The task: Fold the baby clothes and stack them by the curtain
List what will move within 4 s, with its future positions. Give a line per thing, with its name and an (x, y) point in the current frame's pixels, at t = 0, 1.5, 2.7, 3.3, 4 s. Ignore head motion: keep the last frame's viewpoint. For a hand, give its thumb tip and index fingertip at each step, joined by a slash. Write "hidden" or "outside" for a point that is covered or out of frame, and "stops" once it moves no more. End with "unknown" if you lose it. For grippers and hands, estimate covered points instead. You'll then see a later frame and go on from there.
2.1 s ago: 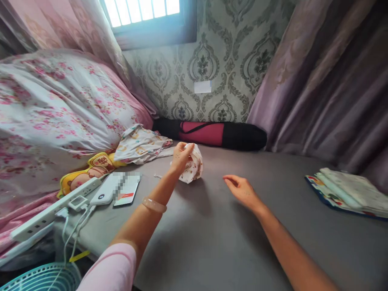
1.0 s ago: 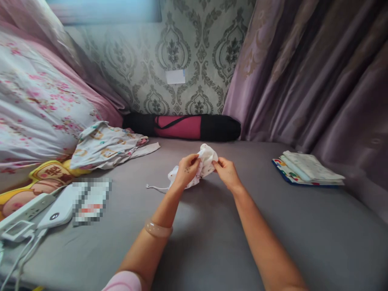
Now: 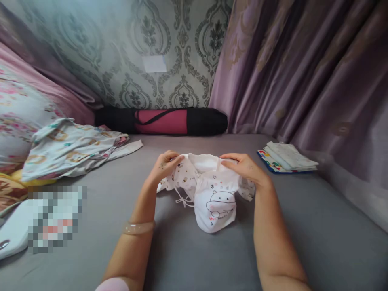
white baby shirt with hippo print: (207, 188) (203, 186) (204, 187) (206, 185) (197, 144)
left hand: (184, 157)/(183, 161) (185, 158)/(184, 162) (187, 162)/(183, 162) (188, 162)/(187, 163) (166, 112)/(165, 111)
right hand: (222, 161)/(219, 158) (216, 159)/(215, 160) (218, 158)/(217, 159) (218, 158)/(217, 160) (237, 115)/(231, 115)

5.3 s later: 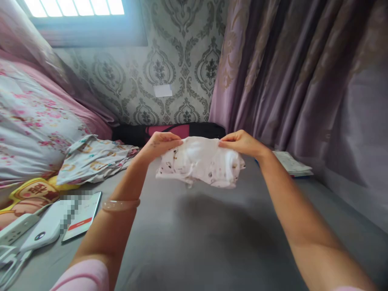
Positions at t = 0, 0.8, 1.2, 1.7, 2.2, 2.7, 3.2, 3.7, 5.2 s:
white baby shirt with hippo print: (201, 162) (204, 166) (200, 160) (203, 172) (208, 235) (205, 214) (203, 193) (203, 185) (203, 182)
left hand: (183, 142)/(182, 142) (183, 141)/(182, 142) (182, 138)/(182, 139) (176, 143)/(177, 138) (168, 173)/(170, 175) (186, 179)/(186, 181) (187, 168)/(187, 169) (188, 162)/(188, 163) (223, 188)/(222, 185)
right hand: (219, 145)/(218, 146) (220, 143)/(219, 144) (219, 137)/(218, 141) (228, 141)/(225, 142) (233, 171)/(228, 172) (215, 179)/(214, 182) (212, 168)/(213, 170) (212, 163)/(212, 165) (254, 183)/(245, 181)

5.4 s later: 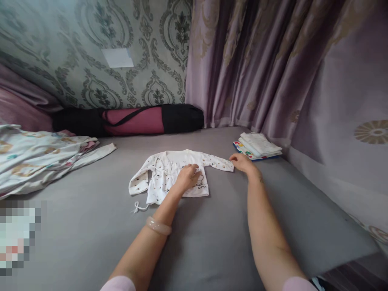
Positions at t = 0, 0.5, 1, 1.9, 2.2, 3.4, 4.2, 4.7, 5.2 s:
left hand: (199, 173)/(199, 169) (196, 156)/(199, 154) (202, 159)/(199, 153) (201, 160)/(200, 153) (200, 160)/(200, 153) (191, 161)/(191, 153) (138, 177)/(132, 178) (140, 181)/(136, 181) (125, 174)/(128, 171)
right hand: (232, 162)/(228, 162) (230, 161)/(230, 161) (234, 155)/(234, 153) (210, 156)/(210, 150) (203, 161)/(207, 156) (222, 160)/(228, 157) (214, 154)/(217, 151) (162, 156)/(159, 157) (159, 160)/(157, 159)

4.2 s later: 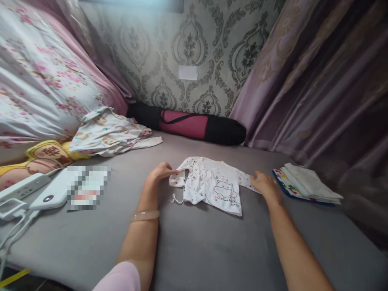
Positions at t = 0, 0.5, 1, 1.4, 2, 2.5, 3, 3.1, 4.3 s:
left hand: (178, 173)/(172, 172) (178, 178)/(173, 176) (168, 167)/(170, 165) (166, 158)/(170, 155) (161, 165)/(160, 157) (161, 162)/(159, 162) (159, 158)/(158, 158) (158, 159)/(156, 159) (174, 164)/(171, 159)
right hand: (251, 176)/(254, 174) (200, 161)/(196, 161) (196, 164)/(193, 162) (196, 164)/(193, 161) (195, 164)/(193, 161) (193, 165)/(195, 159) stops

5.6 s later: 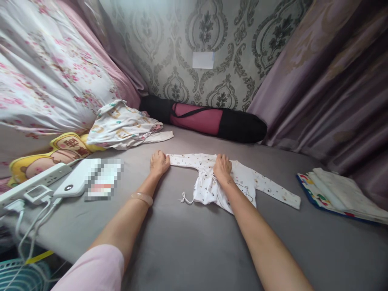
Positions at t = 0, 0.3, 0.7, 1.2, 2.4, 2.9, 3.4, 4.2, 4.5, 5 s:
left hand: (167, 155)/(165, 156) (172, 156)/(171, 152) (175, 159)/(175, 153) (182, 161)/(179, 154) (214, 193)/(213, 191) (223, 186)/(224, 187) (237, 216)/(239, 212) (196, 202)/(191, 197) (202, 200)/(194, 200) (198, 195)/(196, 194)
right hand: (220, 162)/(218, 159) (208, 161)/(204, 158) (201, 163)/(208, 157) (211, 160)/(211, 155) (234, 190)/(232, 188) (235, 183)/(234, 183) (231, 185)/(227, 184) (250, 202)/(252, 208) (251, 225)/(252, 209) (251, 217)/(252, 208)

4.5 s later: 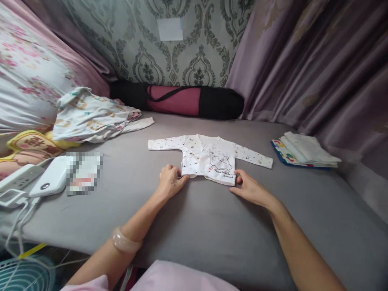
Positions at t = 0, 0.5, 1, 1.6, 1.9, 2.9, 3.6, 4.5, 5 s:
left hand: (187, 176)/(181, 177) (183, 172)/(182, 171) (178, 174)/(180, 172) (194, 147)/(197, 150) (199, 147)/(203, 145) unknown
right hand: (232, 187)/(233, 175) (231, 181)/(233, 174) (236, 182)/(235, 174) (224, 157)/(221, 160) (209, 146)/(206, 143) (208, 146)/(209, 144) (219, 147)/(216, 146) (207, 169)/(211, 159) (216, 170)/(218, 161)

